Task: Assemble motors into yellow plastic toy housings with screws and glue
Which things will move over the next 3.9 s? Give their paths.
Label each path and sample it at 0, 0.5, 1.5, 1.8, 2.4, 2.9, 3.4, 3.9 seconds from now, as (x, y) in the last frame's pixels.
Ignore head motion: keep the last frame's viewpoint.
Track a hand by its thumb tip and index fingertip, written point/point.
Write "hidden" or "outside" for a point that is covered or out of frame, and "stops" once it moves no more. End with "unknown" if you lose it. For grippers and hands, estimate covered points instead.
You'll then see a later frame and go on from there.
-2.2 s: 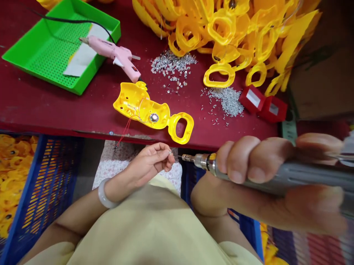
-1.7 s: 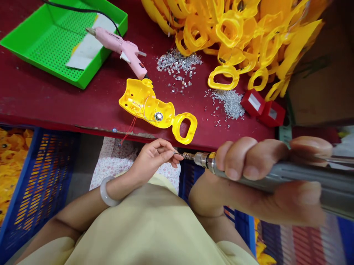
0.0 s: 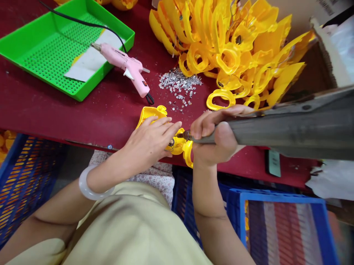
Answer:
gray electric screwdriver: (282, 131) hidden hidden hidden hidden hidden (304, 180) (267, 168)
left hand: (170, 150)/(180, 124) (176, 147)/(185, 122) (191, 183)/(185, 184) (180, 183)/(172, 181) (185, 183)/(178, 178) (183, 178)/(188, 158) (168, 146)/(178, 122) (167, 144)/(178, 125)
right hand: (224, 119)/(226, 115) (311, 175)/outside unknown

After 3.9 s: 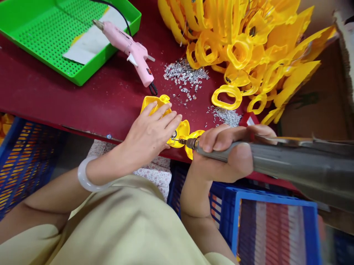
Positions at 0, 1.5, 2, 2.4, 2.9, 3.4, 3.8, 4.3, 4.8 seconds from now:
yellow plastic toy housing: (174, 132) (167, 140) (164, 139) (168, 138) (169, 138) (171, 143) (169, 144) (164, 146) (166, 143)
gray electric screwdriver: (285, 162) hidden hidden outside stops
left hand: (167, 137)/(180, 118) (150, 130)/(153, 124) (151, 118)/(153, 121) (157, 112)/(159, 111) (159, 114)/(161, 116) (168, 112)/(172, 111) (166, 113)/(171, 111) (169, 117)/(178, 115) (177, 114)/(183, 111)

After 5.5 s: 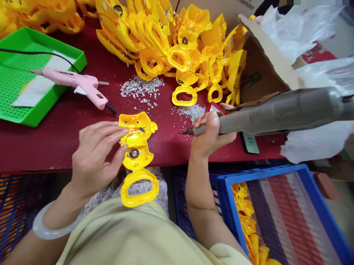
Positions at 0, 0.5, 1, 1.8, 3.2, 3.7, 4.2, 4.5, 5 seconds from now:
yellow plastic toy housing: (137, 156) (134, 155) (134, 155) (138, 158) (138, 156) (140, 157) (141, 155) (140, 158) (144, 151)
gray electric screwdriver: (274, 115) hidden hidden hidden hidden hidden (215, 71) hidden (260, 156)
left hand: (125, 147)/(132, 134) (159, 170)/(158, 159) (153, 173)/(155, 175) (138, 132)/(138, 134) (140, 135)/(138, 137) (140, 134)/(138, 140) (138, 131)/(136, 143) (131, 135)/(130, 139) (109, 134)/(111, 138)

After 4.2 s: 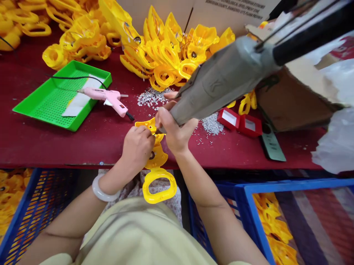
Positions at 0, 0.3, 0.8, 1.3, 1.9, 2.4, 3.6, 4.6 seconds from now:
yellow plastic toy housing: (156, 156) (156, 158) (159, 153) (161, 151) (162, 154) (164, 153) (164, 149) (168, 150)
gray electric screwdriver: (216, 85) (275, 161) (275, 156) (274, 172) stops
left hand: (154, 135)/(152, 145) (148, 137)/(147, 141) (130, 136)/(131, 140) (133, 144)/(132, 150) (150, 152)/(154, 152) (153, 146)/(153, 149) (159, 159)/(160, 159) (160, 164)/(155, 167)
right hand: (157, 107)/(158, 102) (246, 134)/(254, 125) (255, 151)/(288, 144) (167, 159)/(167, 152) (169, 150)/(168, 151) (183, 157)/(182, 156) (162, 159)/(164, 161) (179, 148)/(182, 152)

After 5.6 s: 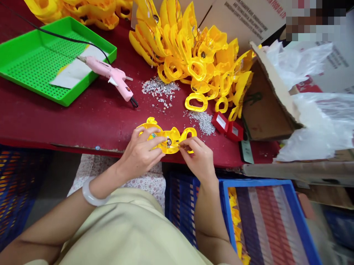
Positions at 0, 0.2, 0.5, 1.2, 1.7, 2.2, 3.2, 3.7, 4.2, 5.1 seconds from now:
yellow plastic toy housing: (169, 141) (169, 140) (170, 140) (170, 140) (171, 139) (173, 140) (180, 136) (119, 135) (121, 133) (39, 139)
left hand: (163, 152)/(160, 154) (164, 152)/(162, 153) (165, 151)/(163, 152) (164, 152)/(166, 149) (163, 151)/(167, 151) (169, 156)/(169, 140) (147, 144)/(146, 135) (152, 149)/(148, 149) (150, 141)/(148, 144) (85, 126)/(89, 124)
right hand: (182, 146)/(179, 146) (187, 149)/(181, 143) (188, 148)/(179, 142) (185, 149)/(178, 141) (177, 149)/(167, 146) (183, 147)/(174, 144) (172, 166)/(178, 149) (154, 141)/(147, 137) (162, 143)/(162, 147) (102, 82)/(116, 93)

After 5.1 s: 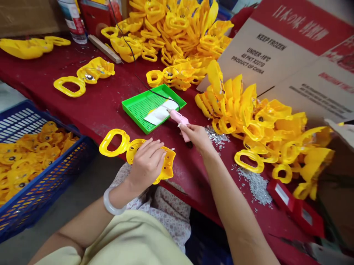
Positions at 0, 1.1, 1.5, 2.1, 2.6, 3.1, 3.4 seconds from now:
yellow plastic toy housing: (137, 152) (124, 141) stops
pink hot glue gun: (180, 120) (188, 153) (188, 153) (189, 153) (191, 153) (189, 150) (190, 152)
left hand: (163, 153)/(167, 152) (150, 136)/(152, 137) stops
right hand: (179, 124)/(181, 131) (176, 160)/(176, 163) (177, 160)/(180, 166) (177, 161)/(182, 167) (181, 164)/(182, 170) (179, 159)/(180, 165) (177, 161)/(180, 165)

